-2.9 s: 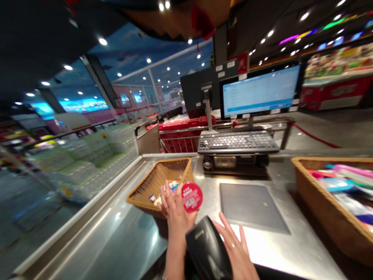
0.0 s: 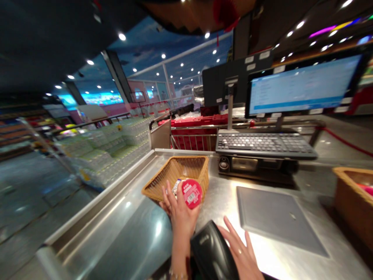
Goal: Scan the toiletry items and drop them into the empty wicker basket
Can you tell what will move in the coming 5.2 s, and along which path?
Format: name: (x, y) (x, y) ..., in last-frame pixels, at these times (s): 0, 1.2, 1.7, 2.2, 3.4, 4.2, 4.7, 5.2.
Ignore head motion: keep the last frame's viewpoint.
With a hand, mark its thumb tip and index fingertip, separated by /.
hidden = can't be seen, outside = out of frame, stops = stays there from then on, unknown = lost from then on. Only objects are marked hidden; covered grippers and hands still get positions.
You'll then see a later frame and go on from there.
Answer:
black barcode scanner: (212, 251) (215, 251) (219, 252) (222, 253) (241, 256) (258, 257) (277, 264) (304, 273)
left hand: (194, 200)/(181, 183) (198, 199)/(187, 181) (203, 199)/(192, 181) (208, 198)/(197, 180) (224, 198)/(214, 179) (243, 204)/(235, 181) (255, 207)/(250, 181) (270, 210)/(263, 181)
right hand: (214, 252)/(207, 237) (220, 251)/(212, 243) (225, 252)/(215, 237) (230, 251)/(221, 241) (248, 254)/(235, 235) (271, 259)/(252, 230) (287, 264)/(267, 235) (310, 272)/(303, 235)

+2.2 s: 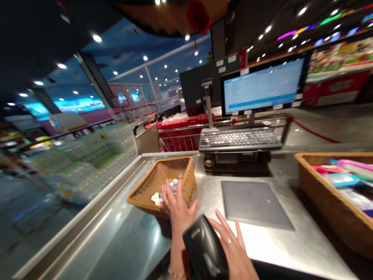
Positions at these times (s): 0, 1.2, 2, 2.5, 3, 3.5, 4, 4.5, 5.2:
black barcode scanner: (205, 247) (221, 246) (235, 244) (249, 247) (268, 249) (294, 253) (322, 258) (348, 264) outside
left hand: (192, 197)/(180, 181) (206, 195)/(196, 178) (223, 198)/(214, 177) (233, 199)/(227, 176) (245, 200)/(238, 174) (264, 199)/(256, 171) (282, 200)/(277, 171) (298, 202)/(293, 172) (326, 208)/(324, 176)
right hand: (211, 244)/(204, 236) (227, 243)/(216, 227) (246, 244)/(230, 220) (257, 244)/(242, 223) (273, 248)/(267, 217) (285, 267)/(315, 232) (313, 272)/(340, 235) (339, 277)/(372, 243) outside

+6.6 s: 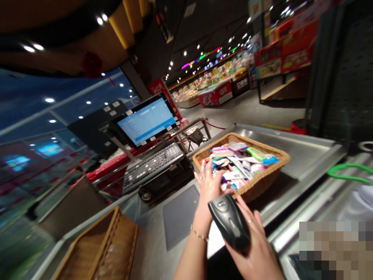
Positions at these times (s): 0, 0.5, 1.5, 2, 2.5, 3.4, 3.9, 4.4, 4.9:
black barcode scanner: (230, 222) (231, 222) (231, 223) (230, 223) (229, 223) (229, 226) (222, 251) (227, 253) (226, 251)
small white and blue toiletry pack: hidden (231, 185) (230, 182) (231, 182) (220, 185) (200, 189) (197, 219) (207, 197) (211, 199)
left hand: (231, 189)/(224, 172) (229, 188)/(226, 182) (228, 189)/(224, 176) (231, 192)/(230, 177) (231, 190)/(231, 180) (200, 197)/(199, 183) (189, 222)/(192, 211) (213, 203)/(203, 190) (209, 202)/(212, 198)
right hand: (229, 229)/(232, 202) (231, 229)/(235, 202) (229, 231)/(234, 203) (229, 231)/(233, 203) (229, 230)/(233, 203) (226, 233)/(230, 206) (222, 263)/(221, 232) (227, 263)/(224, 236) (226, 259)/(223, 231)

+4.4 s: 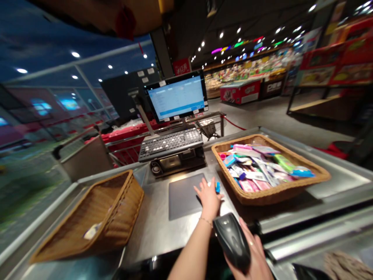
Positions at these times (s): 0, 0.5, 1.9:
small white and blue toiletry pack: (216, 187) (220, 190) (205, 188)
left hand: (222, 194)/(213, 180) (218, 193)/(221, 190) (204, 191)/(200, 187)

